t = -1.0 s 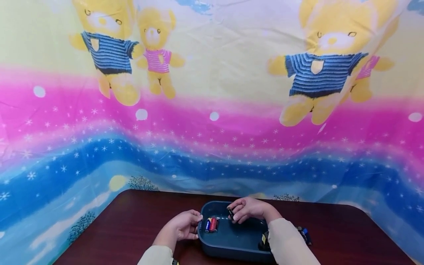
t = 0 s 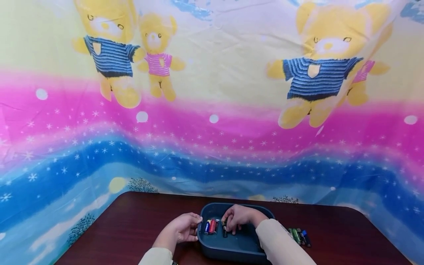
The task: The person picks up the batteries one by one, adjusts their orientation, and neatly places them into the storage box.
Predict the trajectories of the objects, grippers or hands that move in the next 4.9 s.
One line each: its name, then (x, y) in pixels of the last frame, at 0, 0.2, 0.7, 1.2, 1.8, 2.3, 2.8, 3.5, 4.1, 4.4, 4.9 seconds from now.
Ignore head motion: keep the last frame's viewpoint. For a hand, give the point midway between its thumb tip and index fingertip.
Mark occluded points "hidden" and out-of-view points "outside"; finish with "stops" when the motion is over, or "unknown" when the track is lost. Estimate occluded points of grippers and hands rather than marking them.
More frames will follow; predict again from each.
right hand: (226, 227) (225, 226) (223, 227) (220, 224) (228, 212) (255, 201) (282, 209) (307, 234) (308, 239) stops

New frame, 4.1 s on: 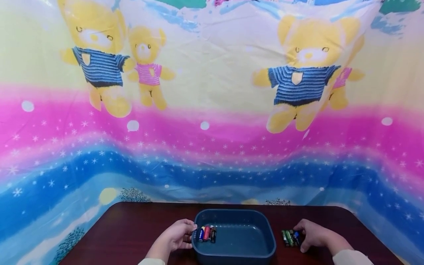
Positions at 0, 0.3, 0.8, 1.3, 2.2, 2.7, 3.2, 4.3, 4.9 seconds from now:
blue battery: (297, 237) (297, 237) (297, 236) (298, 233) (298, 223) (297, 221) (294, 219) (284, 212) (278, 209)
right hand: (300, 240) (301, 241) (301, 241) (302, 236) (300, 225) (298, 223) (295, 220) (287, 215) (281, 210)

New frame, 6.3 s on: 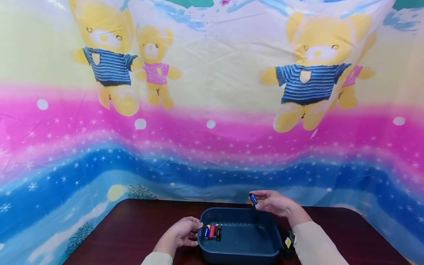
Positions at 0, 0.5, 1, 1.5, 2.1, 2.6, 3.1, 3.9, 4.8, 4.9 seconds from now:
blue battery: (254, 199) (244, 197) (236, 210) (235, 226) (227, 230) (226, 230) stops
right hand: (256, 200) (246, 198) (237, 211) (236, 226) (229, 231) (228, 231) (226, 229) (237, 210) (287, 216) (290, 218)

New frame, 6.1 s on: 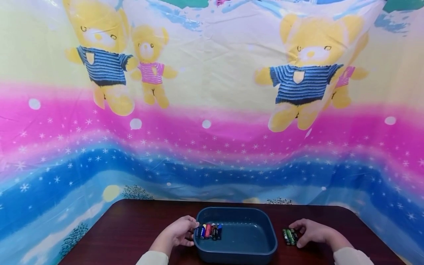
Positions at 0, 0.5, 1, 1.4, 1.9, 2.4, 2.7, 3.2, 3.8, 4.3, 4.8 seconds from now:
black and silver battery: (294, 236) (295, 236) (295, 235) (295, 223) (290, 218) (285, 214) (283, 213) (275, 207) (257, 200) (248, 195) (242, 196)
right hand: (299, 237) (298, 238) (299, 236) (296, 224) (292, 219) (288, 217) (286, 216) (278, 208) (259, 200) (250, 196) (244, 196)

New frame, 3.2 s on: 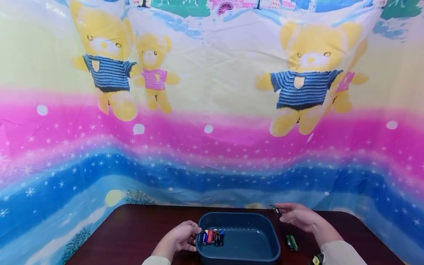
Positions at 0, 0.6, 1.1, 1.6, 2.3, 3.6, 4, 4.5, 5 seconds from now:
black and silver battery: (278, 212) (260, 204) (250, 200) (245, 200) (237, 221) (226, 237) stops
right hand: (280, 213) (261, 205) (252, 200) (247, 201) (239, 223) (228, 237) (228, 236) (232, 231) (262, 210)

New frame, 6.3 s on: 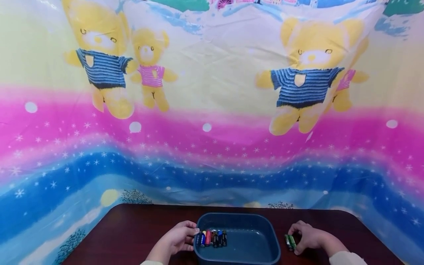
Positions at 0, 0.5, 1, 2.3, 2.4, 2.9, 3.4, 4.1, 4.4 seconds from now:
light green battery: (293, 242) (296, 236) (294, 228) (288, 223) (287, 222) (282, 218) (266, 212) (255, 206) (248, 204)
right hand: (297, 243) (299, 238) (298, 230) (291, 226) (290, 225) (285, 220) (269, 214) (256, 207) (249, 204)

